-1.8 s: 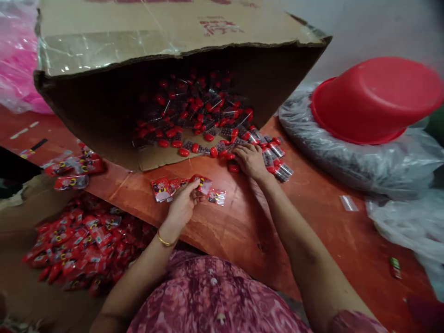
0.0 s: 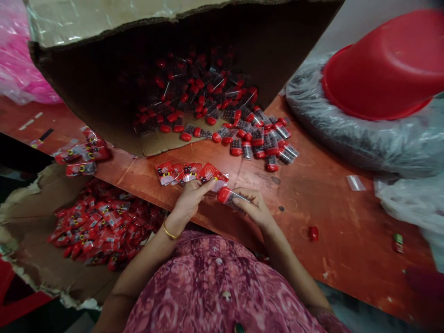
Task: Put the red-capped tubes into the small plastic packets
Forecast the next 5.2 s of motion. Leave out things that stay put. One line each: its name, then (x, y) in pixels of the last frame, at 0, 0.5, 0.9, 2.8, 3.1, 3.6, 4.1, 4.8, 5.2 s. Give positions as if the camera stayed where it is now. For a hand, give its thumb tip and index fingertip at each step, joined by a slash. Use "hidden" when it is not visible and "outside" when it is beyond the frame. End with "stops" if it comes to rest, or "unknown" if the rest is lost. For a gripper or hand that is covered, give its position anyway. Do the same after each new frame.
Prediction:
red printed plastic packet: (211, 177) (213, 179) (215, 181) (210, 166) (200, 174) (198, 179) hidden hidden hidden
red-capped clear tube: (232, 198) (230, 200) (230, 200) (220, 178) (213, 178) (207, 184) hidden hidden hidden
left hand: (221, 178)/(218, 186) (220, 179)/(216, 190) (225, 184)/(220, 190) (216, 175)/(223, 180) (214, 175)/(220, 178) (216, 186)/(216, 187) (89, 212)/(107, 203) (215, 182)/(208, 168) (221, 178)/(222, 179)
right hand: (230, 200)/(227, 201) (229, 204)/(226, 206) (229, 204)/(226, 205) (228, 181)/(222, 182) (218, 184)/(213, 184) (201, 195)/(213, 194) (230, 158)/(230, 149) (222, 177)/(220, 177) (228, 178)/(222, 182)

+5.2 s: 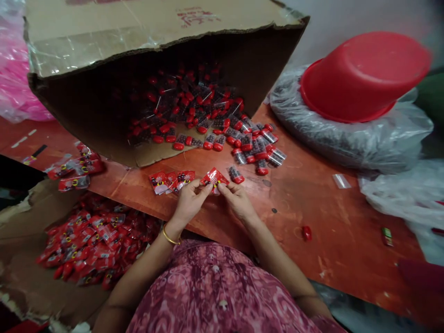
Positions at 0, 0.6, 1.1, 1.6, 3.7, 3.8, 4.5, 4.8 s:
red printed plastic packet: (214, 179) (206, 185) (206, 184) (214, 188) (226, 205) (229, 207) (196, 199) hidden
red-capped clear tube: (236, 175) (236, 175) (236, 182) (232, 200) (239, 216) (242, 217) (206, 203) hidden
left hand: (213, 185)/(214, 185) (209, 182)/(204, 187) (205, 180)/(201, 184) (216, 186)/(211, 196) (239, 205)/(235, 205) (241, 208)/(236, 206) (204, 200)/(205, 203) (92, 223)/(106, 220)
right hand: (219, 185)/(214, 189) (222, 182)/(212, 183) (233, 188)/(231, 185) (230, 204)/(231, 207) unknown

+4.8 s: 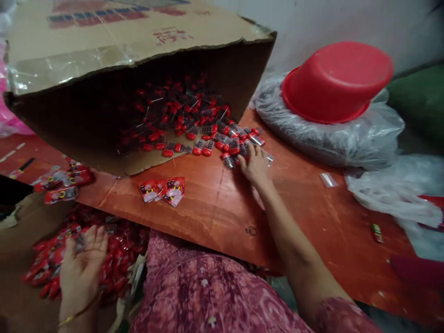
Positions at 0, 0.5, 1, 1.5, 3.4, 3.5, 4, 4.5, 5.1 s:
red printed plastic packet: (174, 191) (176, 189) (177, 187) (192, 185) (200, 188) (199, 189) (196, 183) (183, 183) (190, 183)
red-capped clear tube: hidden (222, 177) (220, 179) (220, 179) (214, 203) (215, 201) (205, 192) (190, 194) (190, 191)
left hand: (78, 235)/(93, 231) (179, 193)/(180, 184) (176, 183)/(178, 179) (190, 186)/(192, 192) (200, 187)/(198, 197) (201, 187)/(200, 196) (203, 191)/(202, 190) unknown
right hand: (238, 157)/(246, 147) (209, 188)/(216, 176) (189, 188)/(187, 186) (196, 183)/(200, 195) (215, 211)/(216, 198) (215, 209)/(216, 197) (205, 202)/(207, 192) (199, 200)/(197, 194) (201, 197)/(198, 196)

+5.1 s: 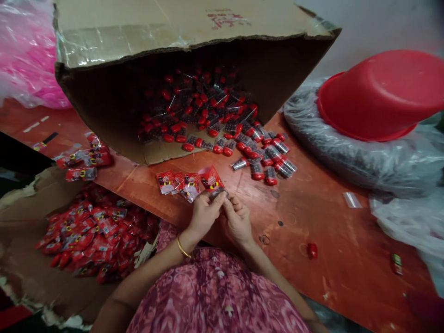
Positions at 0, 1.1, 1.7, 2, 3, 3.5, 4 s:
red printed plastic packet: (191, 186) (191, 186) (194, 182) (208, 176) (210, 185) (211, 189) (213, 194)
red-capped clear tube: (239, 164) (231, 174) (232, 181) (232, 181) (232, 182) (238, 190) (230, 208)
left hand: (224, 189)/(225, 191) (120, 198)/(115, 191) (194, 182)/(197, 178) (203, 180)/(205, 175) (211, 179)/(205, 184) (206, 176)/(202, 185) (213, 186)/(210, 190)
right hand: (223, 198)/(218, 196) (219, 188)/(222, 177) (212, 193)/(209, 189) (206, 179)/(206, 184) (223, 183)/(235, 183) (244, 193)/(239, 195) (237, 207)/(231, 210)

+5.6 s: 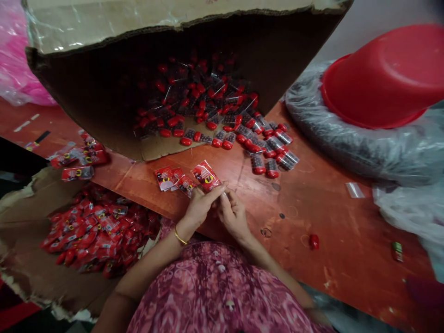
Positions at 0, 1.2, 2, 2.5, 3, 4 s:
red printed plastic packet: (206, 176) (206, 172) (224, 186) (226, 189) (227, 188) (217, 181)
red-capped clear tube: (220, 192) (214, 184) (229, 188) (232, 192) (232, 192) (226, 196)
left hand: (223, 186)/(224, 189) (219, 182)/(221, 183) (222, 192)/(225, 182) (221, 195)/(225, 186) (215, 201)/(223, 181) (216, 172)/(217, 185)

